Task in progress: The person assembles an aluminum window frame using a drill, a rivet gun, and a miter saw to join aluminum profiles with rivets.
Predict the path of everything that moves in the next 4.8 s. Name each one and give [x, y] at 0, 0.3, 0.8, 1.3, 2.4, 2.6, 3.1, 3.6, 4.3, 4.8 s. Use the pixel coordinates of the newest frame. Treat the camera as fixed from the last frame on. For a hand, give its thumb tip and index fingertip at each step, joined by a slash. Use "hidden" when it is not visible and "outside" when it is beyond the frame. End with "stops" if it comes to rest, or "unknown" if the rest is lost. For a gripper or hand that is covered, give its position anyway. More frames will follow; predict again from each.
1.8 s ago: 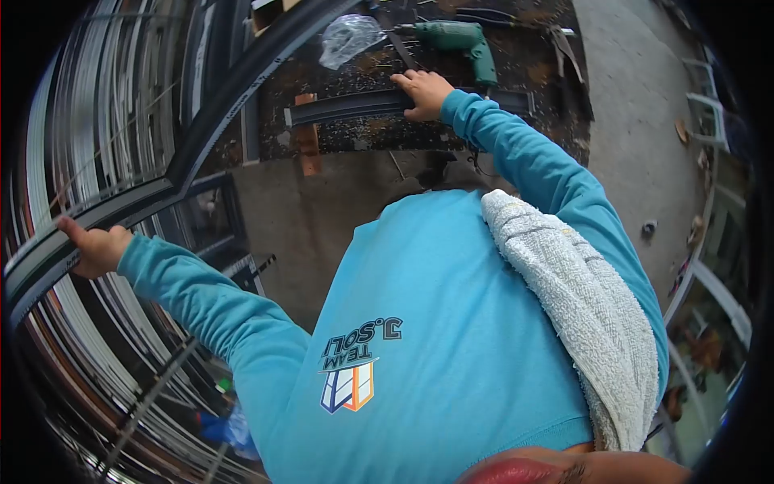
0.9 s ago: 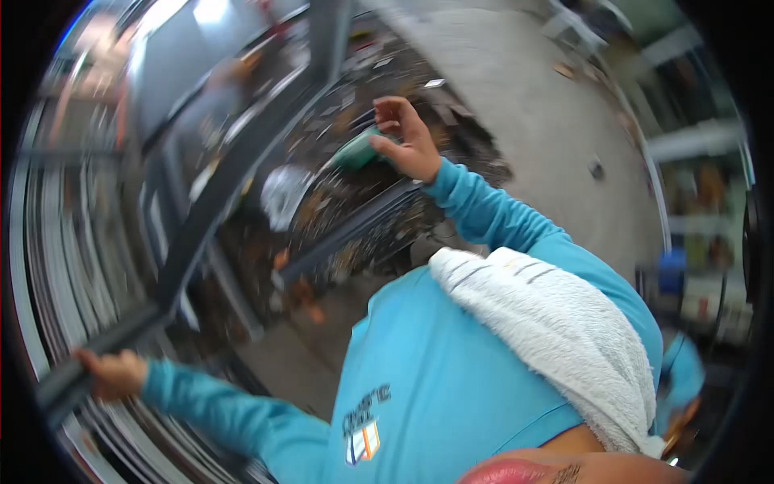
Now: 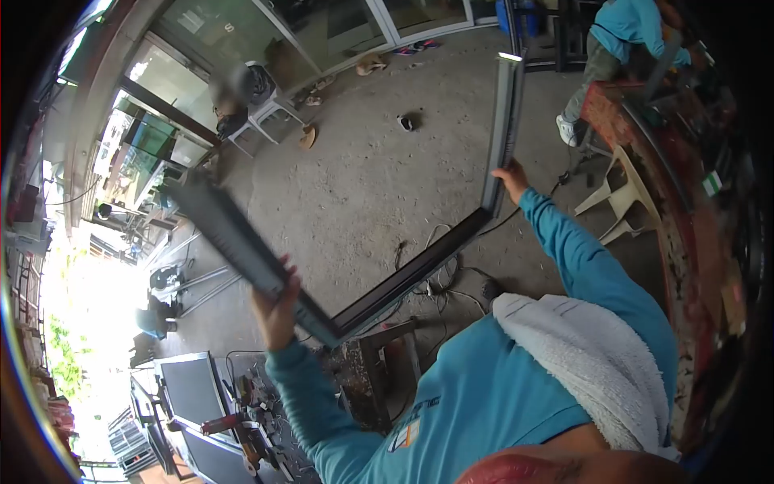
three-sided dark aluminum window frame: [414, 273] [441, 200] [418, 86] [438, 16] outside outside [573, 5] [590, 3] [600, 4] outside
left hand: [290, 277]/[275, 262] [319, 144]/[314, 143] [332, 35]/[335, 41] outside outside [556, 2]/[555, 4] [587, 20]/[586, 20] [604, 19]/[604, 20] [620, 25]/[620, 26] outside
right hand: [492, 170]/[493, 158] [529, 146]/[529, 140] [508, 110]/[512, 112] [506, 47]/[509, 38] outside outside outside outside outside outside/[631, 3]

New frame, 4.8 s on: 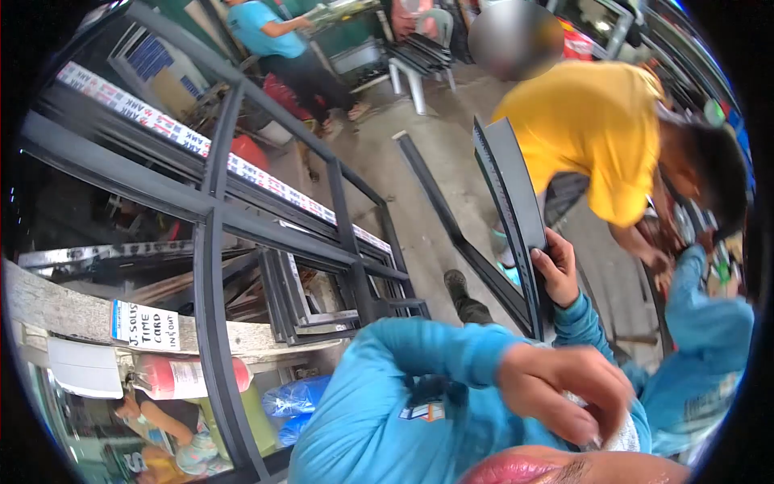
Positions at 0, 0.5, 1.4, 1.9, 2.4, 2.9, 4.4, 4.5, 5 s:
three-sided dark aluminum window frame: [490, 276] [407, 110] [342, 37] [322, 29] [320, 49] stops
left hand: [577, 432]/[591, 432] [506, 9]/[561, 25] outside [282, 27]/[284, 29] [282, 88]/[280, 94] [280, 89]/[279, 96] [264, 102]/[271, 106] stops
right hand: [532, 257]/[534, 232] [432, 86]/[432, 78] [356, 26]/[359, 26] [337, 18]/[337, 21] [321, 14]/[324, 19] [321, 11]/[324, 17] [316, 16]/[318, 18] stops

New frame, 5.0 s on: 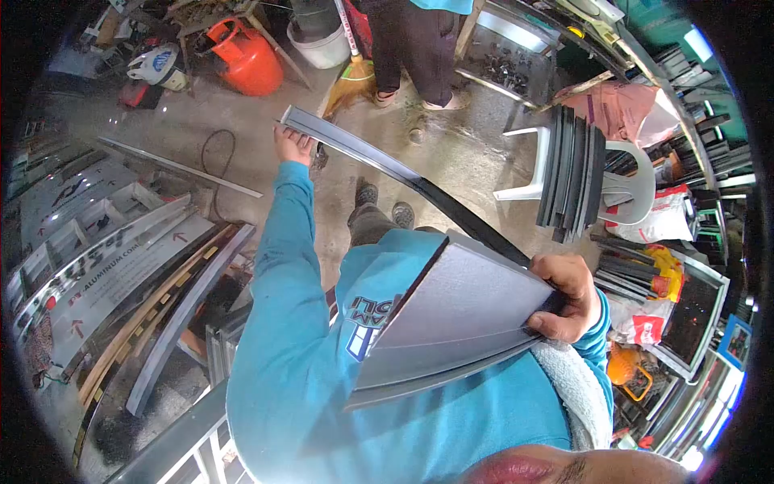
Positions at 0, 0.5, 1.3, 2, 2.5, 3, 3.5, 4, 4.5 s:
three-sided dark aluminum window frame: [469, 221] [448, 216] hidden hidden [511, 169] [473, 136] [479, 131] [447, 108] [331, 98]
right hand: [534, 325]/[535, 294] [545, 308]/[548, 281] unknown

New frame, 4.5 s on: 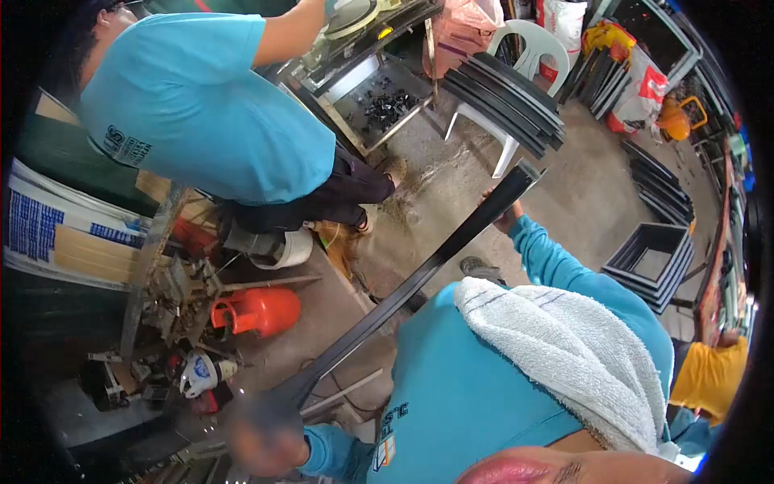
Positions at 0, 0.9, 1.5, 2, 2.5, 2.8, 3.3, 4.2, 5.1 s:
three-sided dark aluminum window frame: [393, 302] [357, 334] [407, 305] [421, 299] [355, 311] [364, 324] [387, 313] [487, 258] [492, 266]
left hand: [280, 438]/[266, 429] [288, 380]/[269, 382] [360, 357]/[336, 354] [420, 355]/[395, 351] [363, 342]/[330, 299] [351, 336]/[329, 310] [365, 330]/[339, 308] [456, 268]/[437, 242] [468, 277]/[450, 251]
right hand: [498, 187]/[489, 193] [413, 287]/[412, 288] [354, 345]/[330, 311] [358, 344]/[331, 320] [363, 333]/[340, 300] [372, 323]/[354, 299] [466, 243]/[459, 236] [579, 196]/[576, 194] [574, 203]/[571, 200]

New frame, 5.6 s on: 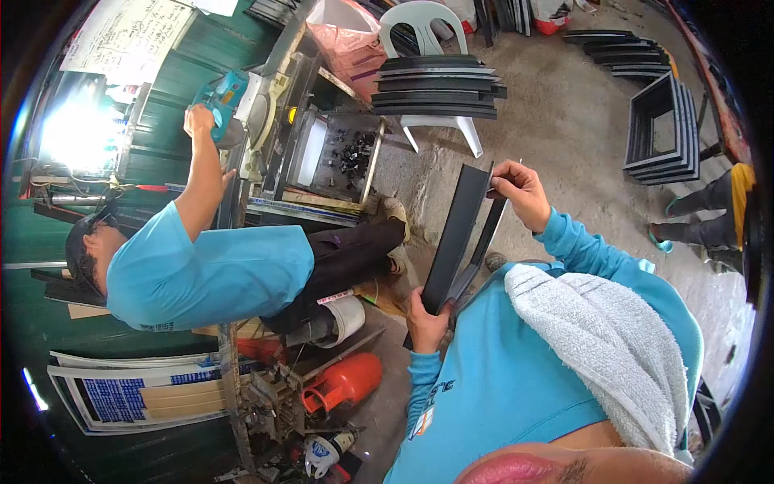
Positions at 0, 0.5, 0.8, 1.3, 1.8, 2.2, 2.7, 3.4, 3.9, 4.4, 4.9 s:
three-sided dark aluminum window frame: [460, 286] [459, 279] [458, 276] [457, 276] [459, 276] [459, 275] [459, 275] [464, 270] [467, 248] [464, 240] [464, 298]
left hand: [452, 301]/[425, 289] [451, 297]/[425, 286] [449, 296]/[423, 285] [451, 295]/[423, 286] [451, 297]/[423, 287] [451, 297]/[424, 287] [452, 298]/[425, 287] [457, 303]/[431, 287] [462, 272]/[438, 253] [451, 274]/[429, 254] [446, 305]/[429, 285]
right hand: [496, 179]/[492, 179] [491, 176]/[488, 175] [486, 173]/[483, 172] [484, 175]/[481, 174] [486, 178]/[481, 176] [485, 177]/[481, 177] [486, 177]/[482, 177] [484, 184]/[482, 185] [469, 205]/[466, 202] [466, 218]/[460, 214] [463, 251]/[457, 248]

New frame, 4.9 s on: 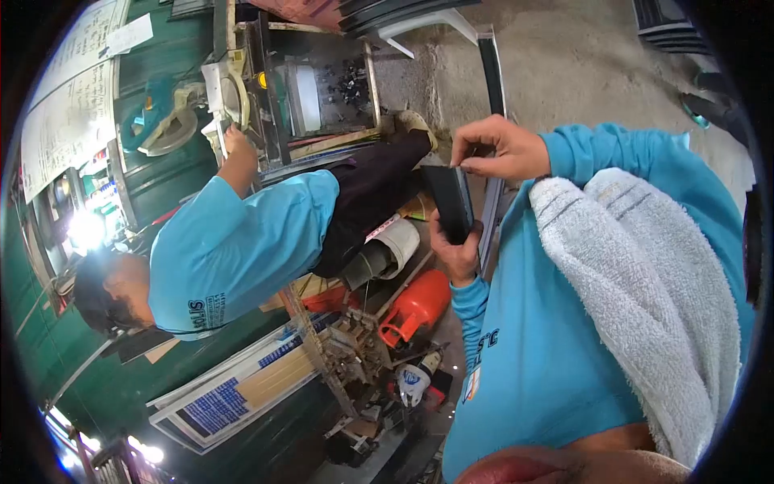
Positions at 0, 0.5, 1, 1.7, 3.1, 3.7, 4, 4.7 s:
three-sided dark aluminum window frame: [490, 218] [488, 206] [493, 202] [493, 205] [489, 189] [488, 152] [479, 156] [488, 208]
left hand: [476, 224]/[452, 208] [478, 218]/[452, 197] [480, 217]/[455, 195] [482, 220]/[456, 198] [483, 217]/[454, 195] [474, 220]/[446, 201] [473, 226]/[444, 208] [490, 245]/[464, 233]
right hand: [468, 168]/[461, 167] [471, 159]/[465, 159] [476, 157]/[469, 156] [476, 160]/[470, 160] [511, 153]/[502, 153] outside outside [239, 148]/[245, 155]

